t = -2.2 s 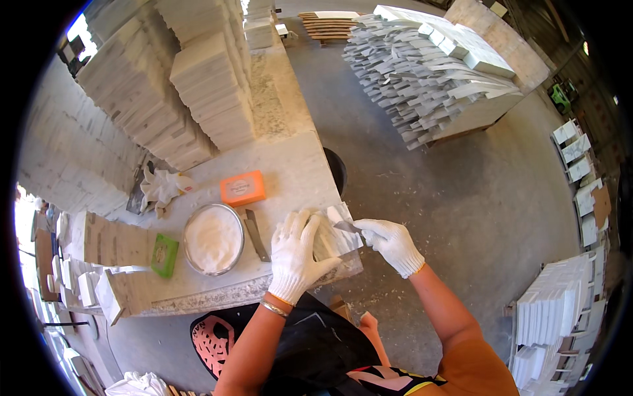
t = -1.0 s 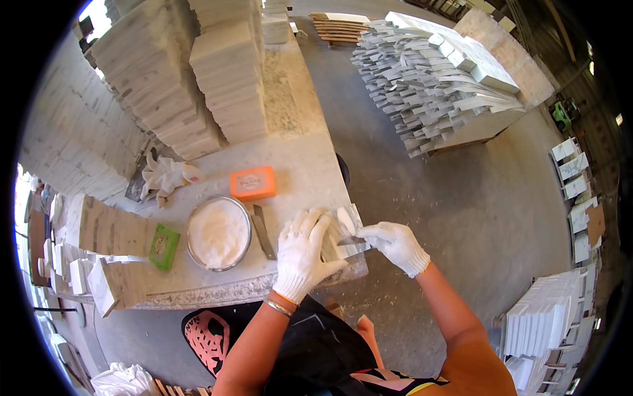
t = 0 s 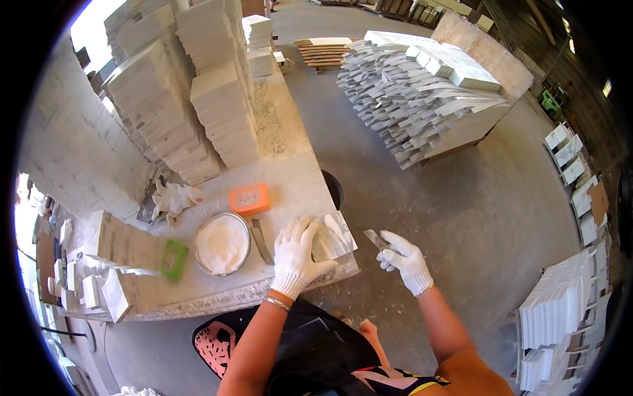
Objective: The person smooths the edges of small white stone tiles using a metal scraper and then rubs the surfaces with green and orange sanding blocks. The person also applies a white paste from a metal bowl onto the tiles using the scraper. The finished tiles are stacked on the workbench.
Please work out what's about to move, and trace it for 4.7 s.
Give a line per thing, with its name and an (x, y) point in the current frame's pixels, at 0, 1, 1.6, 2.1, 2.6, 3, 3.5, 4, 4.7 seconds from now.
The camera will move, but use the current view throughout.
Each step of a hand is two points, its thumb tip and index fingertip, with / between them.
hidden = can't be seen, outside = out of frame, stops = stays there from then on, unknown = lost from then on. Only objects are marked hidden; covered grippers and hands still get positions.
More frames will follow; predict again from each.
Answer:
metal scraper blade: (376, 240) (235, 246) (235, 236) stops
orange sanding block: (249, 199) (249, 199) (253, 199) (375, 230) (362, 232) (358, 231) (358, 224) (356, 217) (357, 223)
grey-veined white marble tile: (331, 238) (334, 237) (323, 248) (335, 232) stops
left hand: (329, 263)/(318, 224) (333, 257)/(323, 240) (331, 263)/(315, 226) (334, 258)/(328, 223) stops
right hand: (386, 251)/(382, 239) (255, 246)/(250, 236) (266, 208)/(255, 188) (379, 229)/(379, 215) (361, 235)/(367, 215) (359, 239)/(365, 214) (359, 232)/(365, 212) (358, 225)/(363, 210) (359, 231)/(366, 212)

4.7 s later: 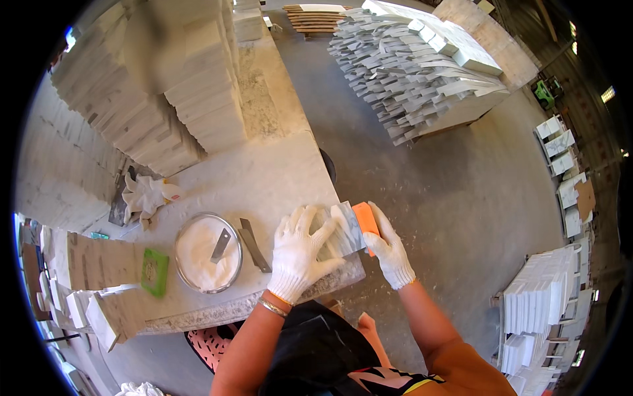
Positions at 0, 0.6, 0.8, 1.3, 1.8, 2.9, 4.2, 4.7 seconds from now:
metal scraper blade: (221, 246) (221, 246) (221, 246) (221, 246) (221, 246) (221, 246) (239, 241) (178, 288)
orange sanding block: (366, 225) (360, 212) (366, 224) (360, 216) (288, 201) (266, 227) stops
grey-veined white marble tile: (338, 232) (337, 230) (336, 231) (336, 232) (310, 273) (236, 330) (192, 288) (192, 286)
left hand: (337, 261)/(332, 223) (336, 261)/(332, 221) (338, 262)/(334, 221) (338, 258)/(333, 216) (321, 300)/(288, 258) (269, 341)/(205, 309) (219, 304)/(161, 278) (218, 302)/(165, 273)
right hand: (367, 233)/(371, 206) (360, 222)/(364, 198) (367, 234)/(369, 208) (364, 222)/(363, 201) (301, 208)/(307, 170) (257, 364)/(237, 311) (243, 240)/(234, 228) (191, 290)/(182, 280)

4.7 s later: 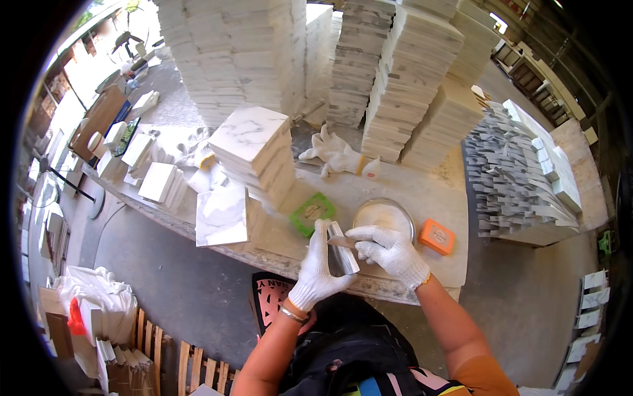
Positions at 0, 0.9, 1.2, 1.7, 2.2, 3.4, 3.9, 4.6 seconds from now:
metal scraper blade: (341, 242) (333, 254) (331, 250) (345, 268) (373, 262) (342, 262) (369, 305) (401, 241)
grey-veined white marble tile: (342, 247) (342, 249) (340, 248) (338, 247) (325, 277) (319, 309) (310, 305) (317, 304)
left hand: (356, 272)/(321, 223) (356, 273)/(326, 219) (356, 273)/(325, 220) (354, 274)/(322, 219) (345, 318)/(317, 248) (310, 316)/(307, 291) (301, 312)/(296, 289) (298, 310)/(297, 288)
right hand: (361, 250)/(354, 238) (352, 259)/(341, 247) (349, 254)/(339, 244) (366, 275)/(356, 257) (381, 275)/(374, 262) (335, 284)/(330, 252) (363, 326)/(359, 290) (408, 246)/(405, 236)

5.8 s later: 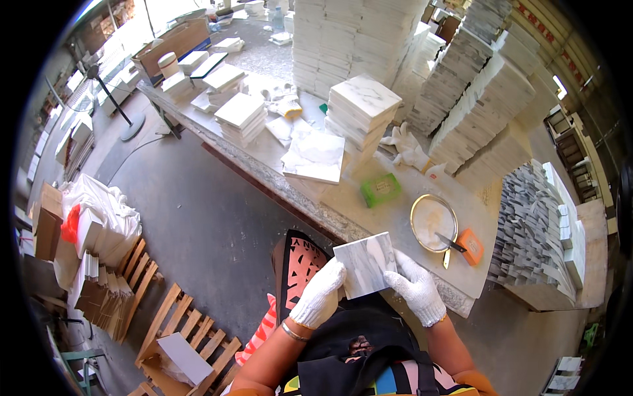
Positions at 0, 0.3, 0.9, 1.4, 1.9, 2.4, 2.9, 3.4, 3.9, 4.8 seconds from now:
grey-veined white marble tile: (366, 265) (369, 267) (394, 243) (384, 243) (417, 187) (474, 25) (471, 37) (466, 30) (469, 33) hidden
left hand: (342, 266)/(356, 253) (327, 252)/(363, 253) (367, 282)/(378, 271) (367, 247)/(373, 233) (378, 206)/(396, 205) (371, 254)/(380, 245) (360, 252)/(368, 243) (359, 256)/(365, 247) (356, 261)/(363, 252) (295, 190)/(282, 166)
right hand: (389, 274)/(392, 250) (393, 277)/(387, 262) (415, 258)/(411, 244) (398, 264)/(416, 230) (446, 205)/(440, 183) (484, 32)/(487, 35) (484, 49)/(486, 50) (485, 51)/(461, 30) (484, 49)/(462, 32) (346, 184)/(351, 172)

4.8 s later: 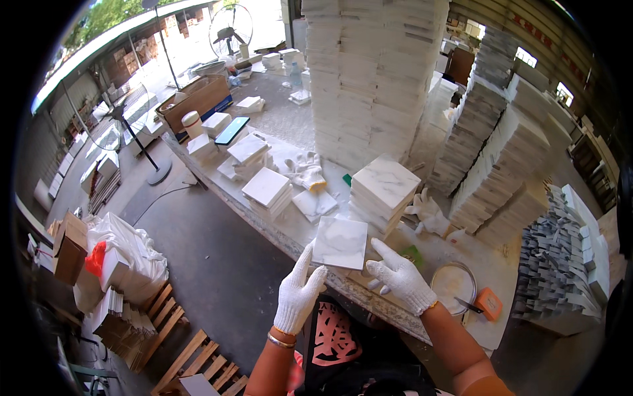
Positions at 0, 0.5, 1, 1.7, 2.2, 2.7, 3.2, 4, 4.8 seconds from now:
white marble tile with faint veins: (340, 243) (345, 248) (362, 272) (413, 339) (424, 333) (434, 312) (434, 309) (435, 309) (449, 311)
left hand: (322, 271)/(309, 247) (331, 289)/(309, 255) (329, 300)/(331, 281) (400, 339)/(404, 325) (409, 331)/(411, 318) (419, 311)/(418, 300) (419, 309)/(418, 299) (420, 309)/(420, 299) (436, 308)/(436, 298)
right hand: (369, 265)/(374, 248) (366, 274)/(370, 249) (387, 286)/(386, 265) (430, 333)/(431, 310) (472, 310)/(480, 298) (464, 310)/(463, 302) (468, 297)/(462, 294) (470, 304)/(467, 298) (484, 306)/(483, 296)

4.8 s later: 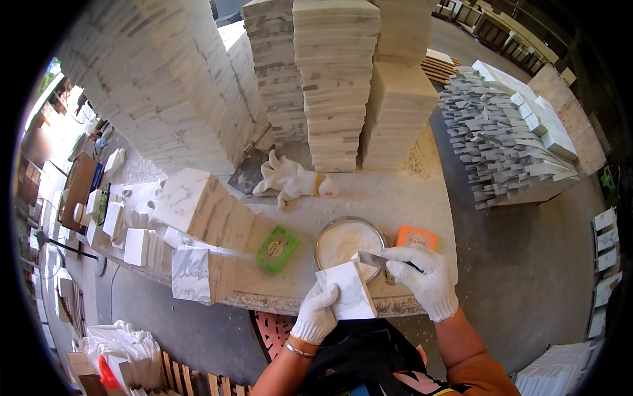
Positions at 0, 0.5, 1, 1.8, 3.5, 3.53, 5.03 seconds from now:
metal scraper blade: (374, 260) (374, 260) (372, 261) (379, 259) (365, 253) (365, 254) (369, 243)
white marble tile with faint veins: (346, 291) (347, 290) (346, 288) (345, 284) (333, 285) stops
right hand: (393, 267)/(387, 254) (393, 265)/(389, 253) (391, 268)/(388, 255) (400, 261)/(389, 253) (381, 255)/(376, 248) (381, 256)/(376, 249) (380, 245)/(377, 237)

